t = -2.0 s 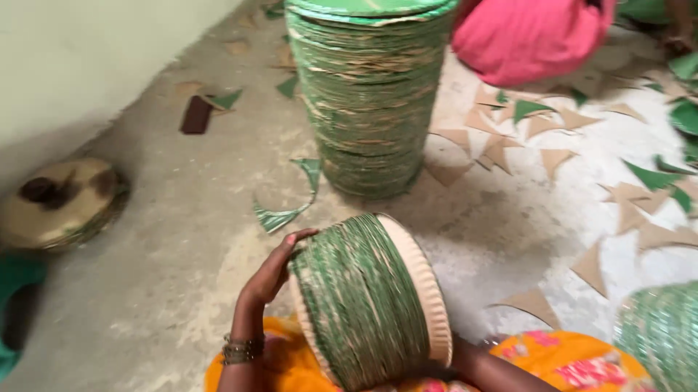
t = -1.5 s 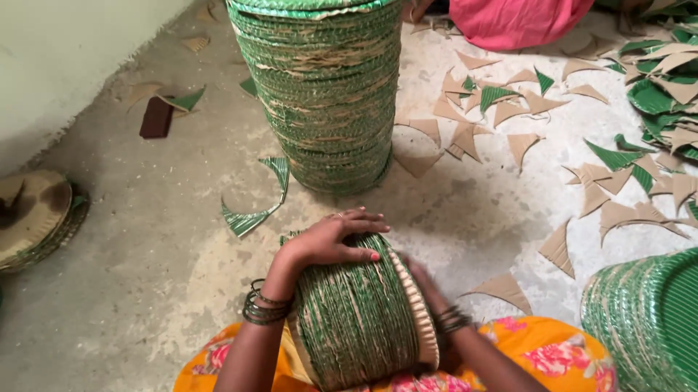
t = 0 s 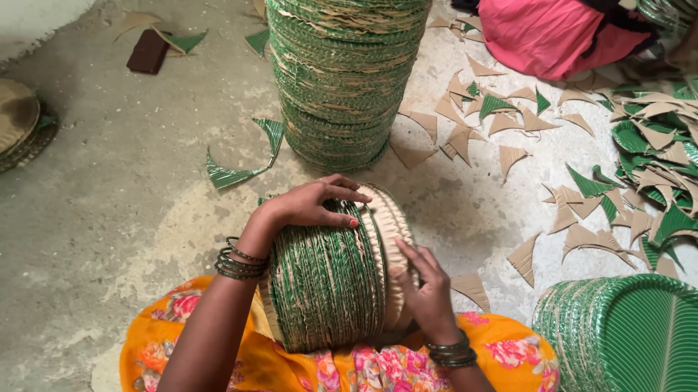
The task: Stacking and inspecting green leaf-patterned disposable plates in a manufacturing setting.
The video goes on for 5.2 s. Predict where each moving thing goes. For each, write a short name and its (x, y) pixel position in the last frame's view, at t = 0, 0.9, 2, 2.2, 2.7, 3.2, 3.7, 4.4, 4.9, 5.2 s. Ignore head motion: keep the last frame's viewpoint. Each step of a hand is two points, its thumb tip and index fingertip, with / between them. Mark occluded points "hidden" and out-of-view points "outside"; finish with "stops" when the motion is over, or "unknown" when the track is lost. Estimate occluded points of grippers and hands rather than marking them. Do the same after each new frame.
stack of green leaf-patterned plates: (325, 274) (315, 276) (310, 274) (309, 274) (309, 274) (311, 273) (312, 276) (286, 288) (316, 284) (315, 283)
small bundle of green plates: (393, 256) (379, 251) (368, 248) (377, 242) (371, 243) (366, 243) (369, 239) (502, 234) (521, 243) (521, 243)
left hand: (353, 229)/(367, 202) (347, 228)/(362, 198) (343, 226)/(359, 191) (343, 225)/(358, 190) (345, 221)/(358, 188) (345, 220)/(358, 186) (351, 221)/(352, 169) (327, 223)/(325, 197) (346, 226)/(346, 196) (344, 232)/(345, 194)
right hand: (396, 267)/(397, 239) (387, 270)/(379, 248) (367, 274)/(369, 245) (382, 268)/(377, 245) (370, 270)/(370, 246) (359, 274)/(363, 249) (362, 268)/(395, 219) (479, 291)/(482, 258) (369, 291)/(383, 282) (373, 291)/(383, 285)

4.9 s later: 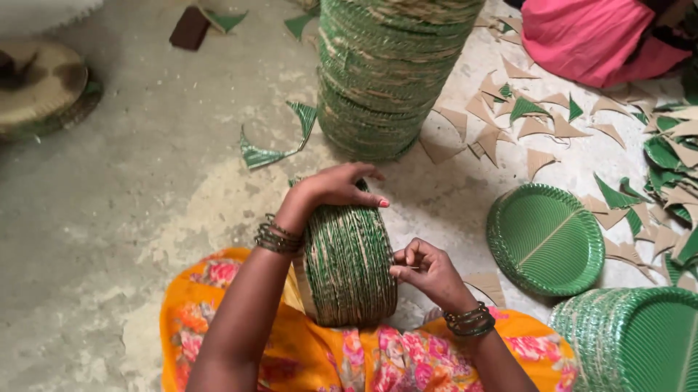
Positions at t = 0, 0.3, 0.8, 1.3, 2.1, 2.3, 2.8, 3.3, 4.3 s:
left hand: (381, 206)/(380, 178) (379, 211)/(380, 176) (380, 211)/(381, 170) (381, 208)/(382, 166) (381, 207)/(383, 163) (382, 206)/(383, 163) (382, 206)/(381, 161) (382, 207)/(382, 162) (373, 217)/(388, 163)
right hand: (394, 271)/(409, 264) (398, 272)/(408, 268) (412, 260)/(409, 243) (408, 261)/(404, 240) (403, 261)/(400, 239) (385, 271)/(388, 246) (387, 267)/(390, 243) (398, 259)/(398, 236) (392, 258)/(423, 220)

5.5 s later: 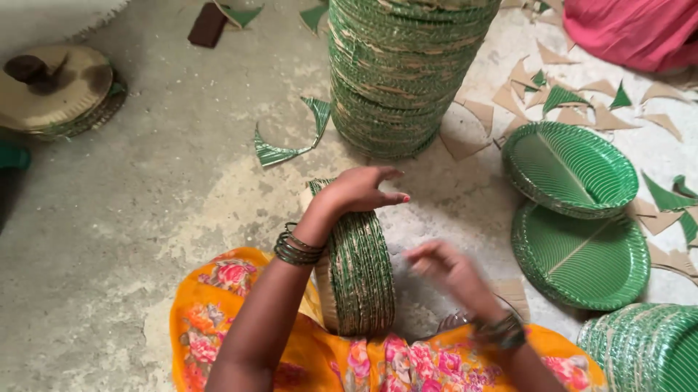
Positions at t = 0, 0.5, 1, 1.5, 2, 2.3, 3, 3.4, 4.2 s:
small bundle of green plates: hidden hidden (411, 265) (416, 258) (410, 260) (401, 264) (390, 269) (389, 270) (382, 273)
left hand: (407, 201)/(399, 172) (406, 199)/(395, 168) (406, 199)/(394, 167) (403, 199)/(393, 166) (403, 196)/(390, 167) (402, 194)/(388, 164) (401, 190)/(387, 165) (404, 187)/(386, 163) (401, 184)/(385, 163)
right hand: (419, 264)/(416, 254) (411, 266)/(406, 250) (403, 274)/(399, 254) (420, 262)/(415, 243) (414, 266)/(408, 241) (391, 277)/(397, 248) (397, 274)/(392, 254) (389, 275)/(386, 258) (376, 281)/(384, 260)

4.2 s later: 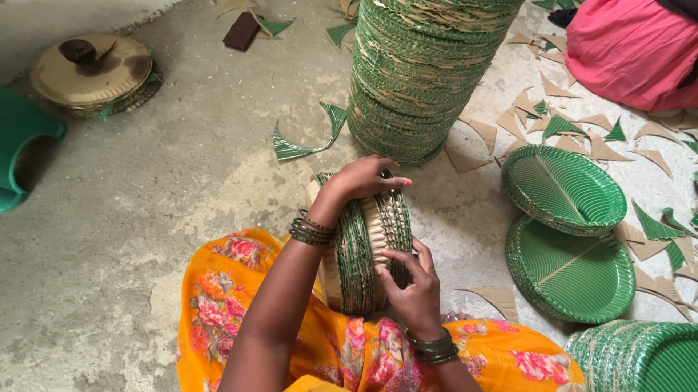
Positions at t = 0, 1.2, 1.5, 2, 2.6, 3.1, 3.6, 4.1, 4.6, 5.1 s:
small bundle of green plates: (393, 234) (396, 233) (406, 225) (467, 176) (668, 238) (660, 231) stops
left hand: (408, 187)/(395, 169) (411, 185)/(399, 170) (392, 224)/(405, 166) (390, 171)/(382, 136) (386, 183)/(363, 173) (368, 173)/(348, 172) (372, 164)/(352, 174) (377, 160)/(351, 176) (376, 158)/(350, 176) (378, 152)/(351, 171)
right hand: (378, 270)/(387, 252) (384, 266)/(393, 250) (407, 251)/(416, 237) (480, 236)/(505, 218) (619, 245)/(668, 225) (388, 266)/(384, 253) (392, 265)/(391, 241) (395, 264)/(392, 246) (402, 264)/(394, 245) (378, 269)/(382, 247)

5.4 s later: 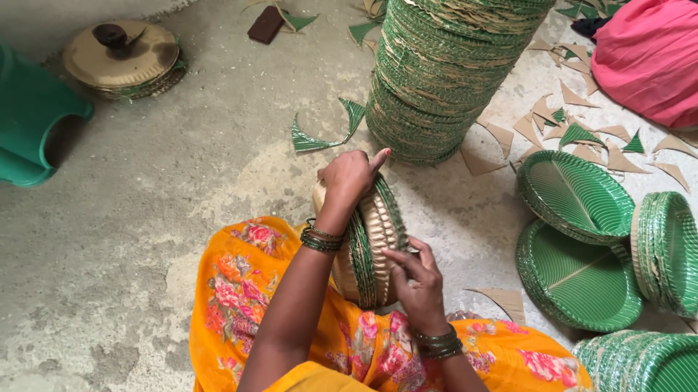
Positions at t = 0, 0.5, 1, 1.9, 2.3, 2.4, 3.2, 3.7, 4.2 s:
stack of green leaf-patterned plates: (352, 253) (352, 251) (351, 253) (351, 256) (351, 265) (351, 265) (377, 252) outside outside
small bundle of green plates: (387, 231) (383, 229) (379, 231) (391, 218) (430, 211) (483, 195) (491, 212) stops
left hand: (387, 150)/(361, 169) (386, 147)/(361, 170) (385, 145)/(360, 168) (371, 159)/(347, 166) (364, 160)/(345, 164) (362, 171)/(353, 172) (367, 187)/(374, 166) (372, 128)/(374, 133) (389, 97)/(397, 97)
right hand: (393, 264)/(388, 249) (380, 266)/(380, 250) (369, 272)/(373, 252) (373, 256)/(437, 219) (447, 271)/(442, 243) (491, 266)/(473, 240) (380, 279)/(383, 258) outside outside

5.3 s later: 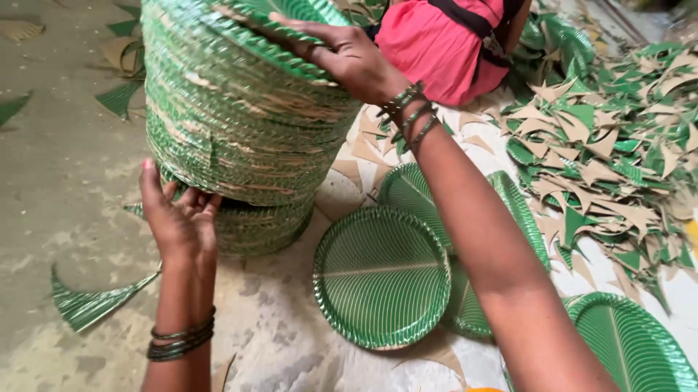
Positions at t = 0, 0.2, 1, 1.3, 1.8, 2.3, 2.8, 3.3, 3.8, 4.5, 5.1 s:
tall stack of green plates: (249, 103) (243, 98) (316, 270) (242, 335) (219, 381) (189, 360) outside (223, 390) (228, 389) outside outside
left hand: (145, 168)/(166, 168) (147, 146)/(167, 136) outside (191, 366)/(106, 338) (152, 294)/(158, 284) (123, 277)/(133, 264) (159, 278)/(176, 247) (305, 336)/(329, 305) (303, 337)/(327, 307) (308, 338)/(331, 306) (309, 339)/(333, 306)
right hand: (300, 49)/(279, 17) (331, 40)/(309, 17) (387, 329)/(395, 300) (320, 303)/(309, 305) (339, 355)/(334, 330) (306, 367)/(295, 325) (337, 382)/(328, 335) (346, 351)/(332, 328) (372, 325)/(363, 296) (364, 360)/(375, 297) (355, 363)/(352, 332)

